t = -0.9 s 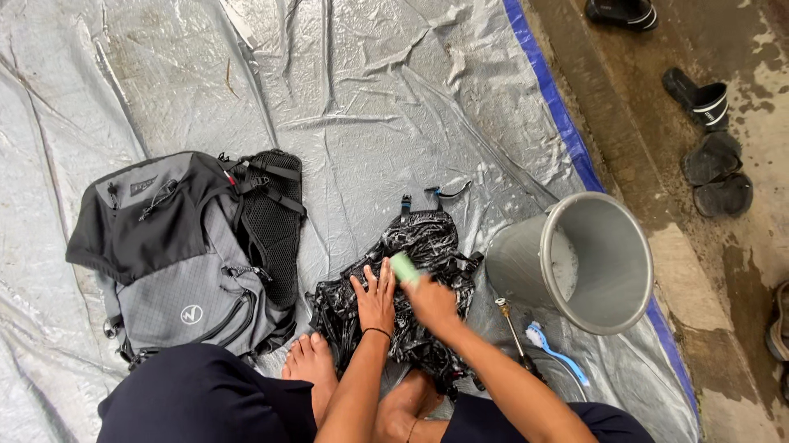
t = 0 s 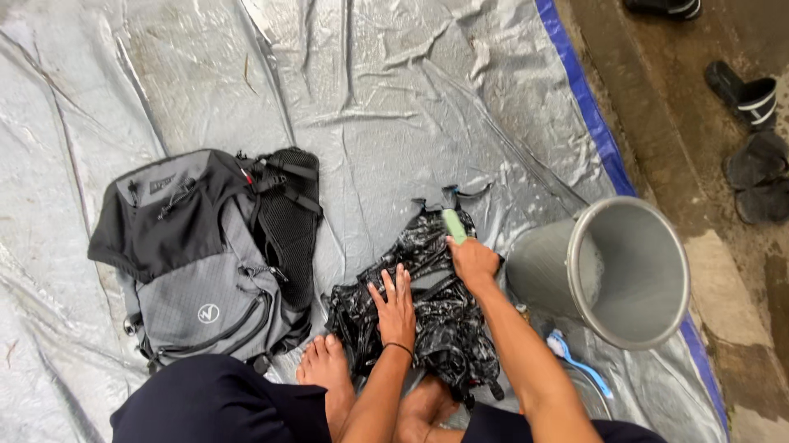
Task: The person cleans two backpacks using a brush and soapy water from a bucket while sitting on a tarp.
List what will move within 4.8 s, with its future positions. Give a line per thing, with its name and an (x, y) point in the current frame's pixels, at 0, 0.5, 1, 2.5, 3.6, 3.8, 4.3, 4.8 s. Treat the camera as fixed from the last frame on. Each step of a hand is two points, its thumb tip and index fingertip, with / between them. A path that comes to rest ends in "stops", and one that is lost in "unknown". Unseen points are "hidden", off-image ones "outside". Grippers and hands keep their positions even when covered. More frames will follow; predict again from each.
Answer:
light green scrub brush: (455, 228) (434, 222) (410, 244) (412, 280) (418, 279) (467, 244) (432, 239) (409, 257)
left hand: (399, 311)/(407, 270) (395, 309)/(408, 271) (379, 326)/(407, 274) (379, 324)/(403, 274) (378, 325)/(405, 276) (383, 322)/(406, 272) (379, 326)/(407, 274) (375, 328)/(405, 280)
right hand: (437, 241)/(464, 249) (433, 244)/(450, 262) (416, 263)/(434, 272) (416, 300)/(435, 296) (421, 304)/(432, 311) (451, 258)/(464, 278) (420, 268)/(435, 289) (408, 277)/(423, 292)

